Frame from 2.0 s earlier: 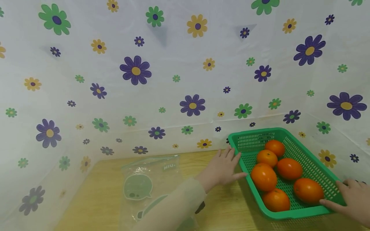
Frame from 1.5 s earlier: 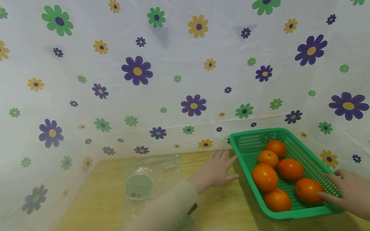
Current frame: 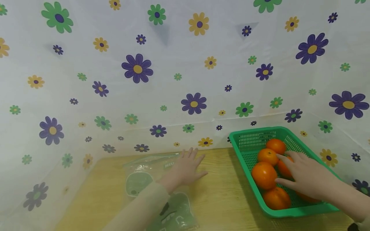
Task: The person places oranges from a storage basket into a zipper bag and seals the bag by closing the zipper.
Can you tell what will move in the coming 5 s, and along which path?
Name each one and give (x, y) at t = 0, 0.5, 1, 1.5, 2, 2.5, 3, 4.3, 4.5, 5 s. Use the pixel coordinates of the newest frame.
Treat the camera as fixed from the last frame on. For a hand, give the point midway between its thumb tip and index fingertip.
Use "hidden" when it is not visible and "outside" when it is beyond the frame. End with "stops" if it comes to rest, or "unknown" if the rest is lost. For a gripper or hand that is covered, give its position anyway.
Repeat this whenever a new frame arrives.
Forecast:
right hand: (264, 165) (254, 163) (245, 156) (236, 154) (221, 152) (208, 151) (193, 152) (182, 161) (182, 165) (179, 172)

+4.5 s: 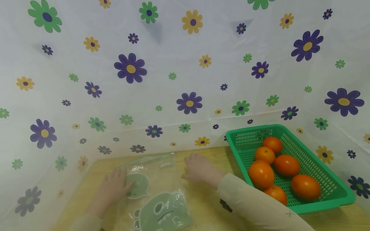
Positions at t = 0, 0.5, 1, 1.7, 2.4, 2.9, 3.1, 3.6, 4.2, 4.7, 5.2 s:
clear zipper bag with green dinosaur print: (154, 194) (154, 194) (154, 194) (156, 194) (157, 194) (157, 191) (158, 188) (160, 186) (163, 184) (163, 182) (161, 181)
left hand: (129, 170) (125, 172) (127, 174) (130, 171) (133, 165) (133, 158) (135, 156) (138, 154) (139, 152) (140, 150) (142, 148)
right hand: (179, 165) (176, 172) (176, 179) (178, 183) (178, 181) (175, 172) (176, 169) (178, 160) (183, 149) (187, 141) (189, 137)

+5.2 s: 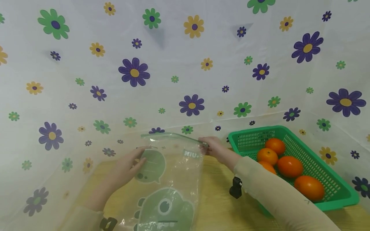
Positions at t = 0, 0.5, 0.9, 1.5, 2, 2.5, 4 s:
clear zipper bag with green dinosaur print: (166, 184) (160, 184) (156, 183) (153, 180) stops
left hand: (145, 151) (147, 147) (148, 145) (151, 142) (155, 138) (156, 137) (173, 145)
right hand: (191, 139) (188, 147) (185, 150) (181, 150) (176, 152) (173, 153) (172, 153)

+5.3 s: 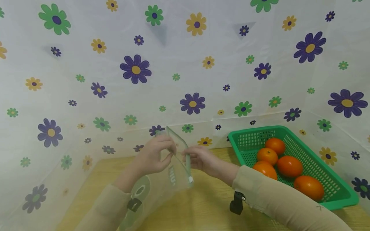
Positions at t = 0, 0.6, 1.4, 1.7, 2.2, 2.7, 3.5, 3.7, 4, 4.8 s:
clear zipper bag with green dinosaur print: (154, 179) (156, 179) (158, 178) (159, 179) (162, 177) stops
left hand: (168, 152) (166, 151) (165, 148) (163, 148) (163, 147) (161, 145) (162, 146) (163, 147) (166, 148) (169, 149)
right hand: (177, 150) (179, 153) (187, 157) (190, 158) (195, 158) (198, 160) (201, 162) stops

